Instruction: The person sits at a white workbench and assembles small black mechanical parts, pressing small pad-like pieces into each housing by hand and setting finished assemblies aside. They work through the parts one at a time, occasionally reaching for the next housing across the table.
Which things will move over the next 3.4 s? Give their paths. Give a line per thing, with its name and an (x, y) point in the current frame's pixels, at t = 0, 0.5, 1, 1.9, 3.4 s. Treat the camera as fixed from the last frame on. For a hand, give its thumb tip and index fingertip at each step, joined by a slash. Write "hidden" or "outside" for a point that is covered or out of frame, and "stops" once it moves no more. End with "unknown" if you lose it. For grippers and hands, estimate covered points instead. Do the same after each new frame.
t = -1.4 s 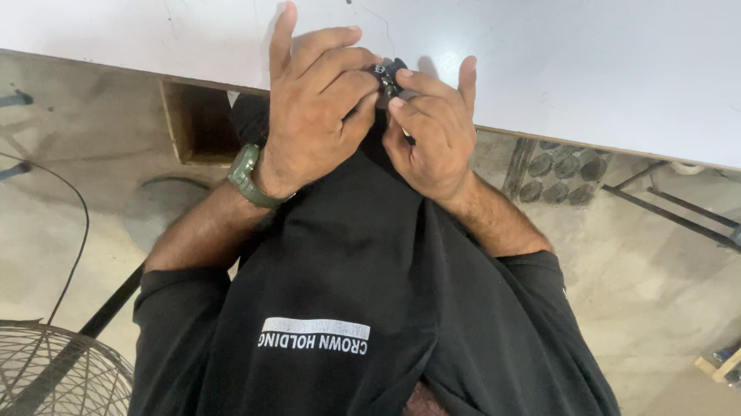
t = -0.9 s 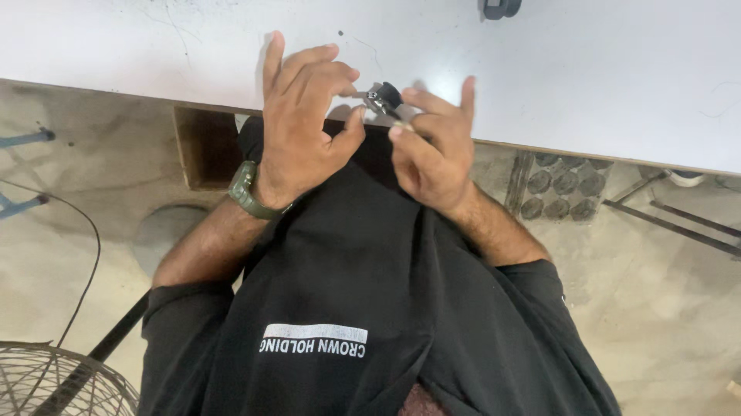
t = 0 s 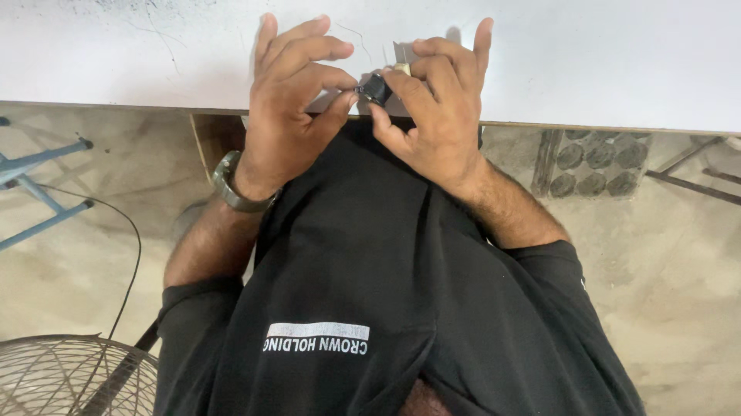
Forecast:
small black mechanical housing: (374, 88) (374, 93) (369, 93) (380, 89) (394, 90)
small cream-handled pick tool: (401, 68) (399, 73) (396, 73) (405, 66) (408, 124)
left hand: (351, 96)/(348, 91) (346, 97)/(346, 98) (335, 91)/(340, 102) (360, 90)/(357, 91) (378, 92)/(372, 92)
right hand: (379, 108)/(386, 78) (381, 113)/(388, 86) (374, 112)/(387, 89) (393, 110)/(394, 79) (401, 121)/(409, 113)

